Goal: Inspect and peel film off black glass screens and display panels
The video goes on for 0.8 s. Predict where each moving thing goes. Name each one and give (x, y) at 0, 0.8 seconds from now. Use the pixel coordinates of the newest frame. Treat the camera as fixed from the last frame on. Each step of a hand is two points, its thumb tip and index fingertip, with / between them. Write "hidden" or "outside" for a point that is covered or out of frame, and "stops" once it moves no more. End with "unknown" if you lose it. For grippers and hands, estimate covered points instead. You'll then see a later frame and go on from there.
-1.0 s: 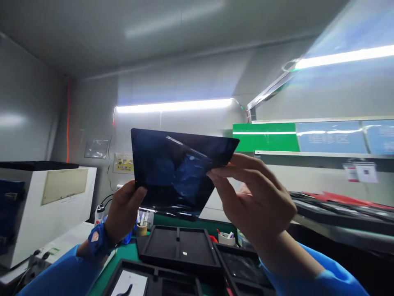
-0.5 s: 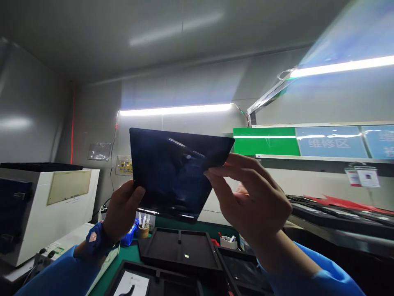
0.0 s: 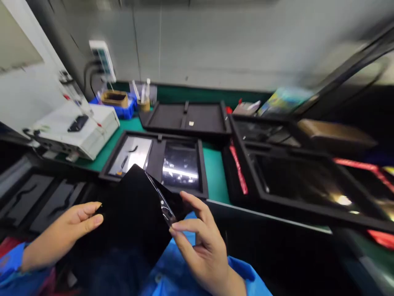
black glass screen with silver back and flex cable: (126, 230) (135, 231)

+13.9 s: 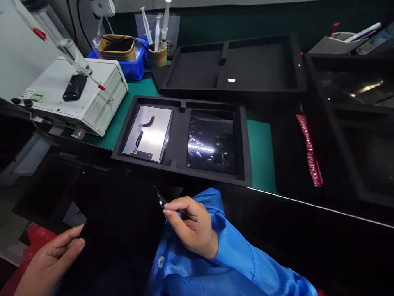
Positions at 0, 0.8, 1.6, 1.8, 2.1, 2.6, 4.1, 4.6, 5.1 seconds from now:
black glass screen with silver back and flex cable: (120, 234) hidden (131, 238) (134, 241) (137, 246) (134, 245) (72, 253) (59, 227) (59, 217)
right hand: (164, 209)/(164, 210) (170, 212)/(169, 214) (168, 234)/(158, 236) (168, 235)/(159, 237) (169, 237)/(160, 241) (167, 236)/(159, 242) (128, 219)/(132, 208) (92, 194)/(106, 186) (93, 189)/(102, 183)

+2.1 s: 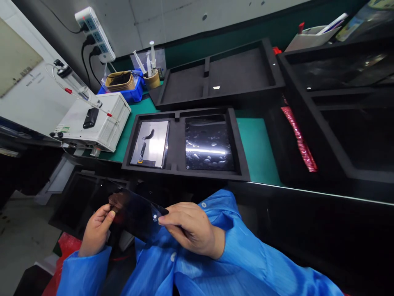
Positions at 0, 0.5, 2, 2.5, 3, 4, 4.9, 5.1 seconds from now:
black glass screen with silver back and flex cable: (135, 215) (134, 214) (107, 240) (97, 220) (97, 216) (99, 213) (106, 205) (106, 205)
left hand: (115, 209)/(114, 206) (115, 209)/(115, 206) (139, 212)/(140, 230) (124, 229)/(128, 226) (119, 232)/(111, 222) (116, 230)/(111, 221) (75, 207)/(72, 197) (65, 203)/(65, 199)
right hand: (167, 223)/(159, 225) (166, 222)/(159, 226) (140, 220)/(143, 212) (110, 200)/(120, 194) (110, 198)/(118, 193) (128, 208)/(136, 203) unknown

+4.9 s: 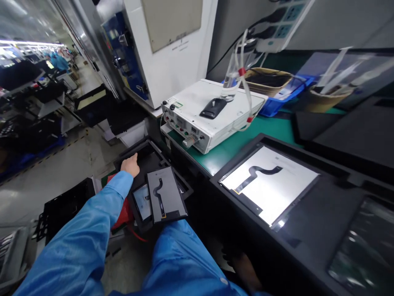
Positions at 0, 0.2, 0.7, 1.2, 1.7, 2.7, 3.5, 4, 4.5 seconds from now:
silver-backed display panel with flex cable: hidden hidden (137, 154) (263, 243) (269, 261) (286, 295) outside outside outside
left hand: (135, 165)/(137, 155) (133, 158)/(133, 154) (124, 154)/(121, 160) (248, 238)/(220, 219) (268, 263)/(240, 231) (272, 284)/(240, 240) outside/(236, 244) outside/(246, 282) outside

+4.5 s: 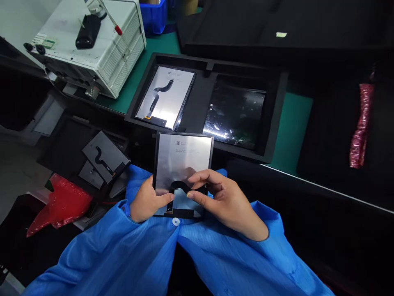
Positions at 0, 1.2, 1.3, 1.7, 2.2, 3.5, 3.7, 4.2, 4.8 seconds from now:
silver-backed display panel with flex cable: (182, 174) (177, 168) (177, 169) (176, 168) (172, 163) (177, 162) (176, 163) (175, 165) (171, 173)
left hand: (177, 195)/(171, 177) (166, 173)/(168, 172) (166, 174)/(167, 173) (164, 178)/(167, 176) (164, 174)/(166, 173) (166, 177)/(167, 184) (165, 178)/(167, 183) (165, 178)/(166, 180) (165, 174)/(167, 172)
right hand: (186, 192)/(188, 183) (173, 169)/(206, 135) (172, 169)/(212, 133) (174, 165)/(220, 126) (188, 169)/(193, 148) (182, 171)/(179, 176) (182, 171)/(179, 173) (179, 173)/(176, 175) (209, 159)/(204, 160)

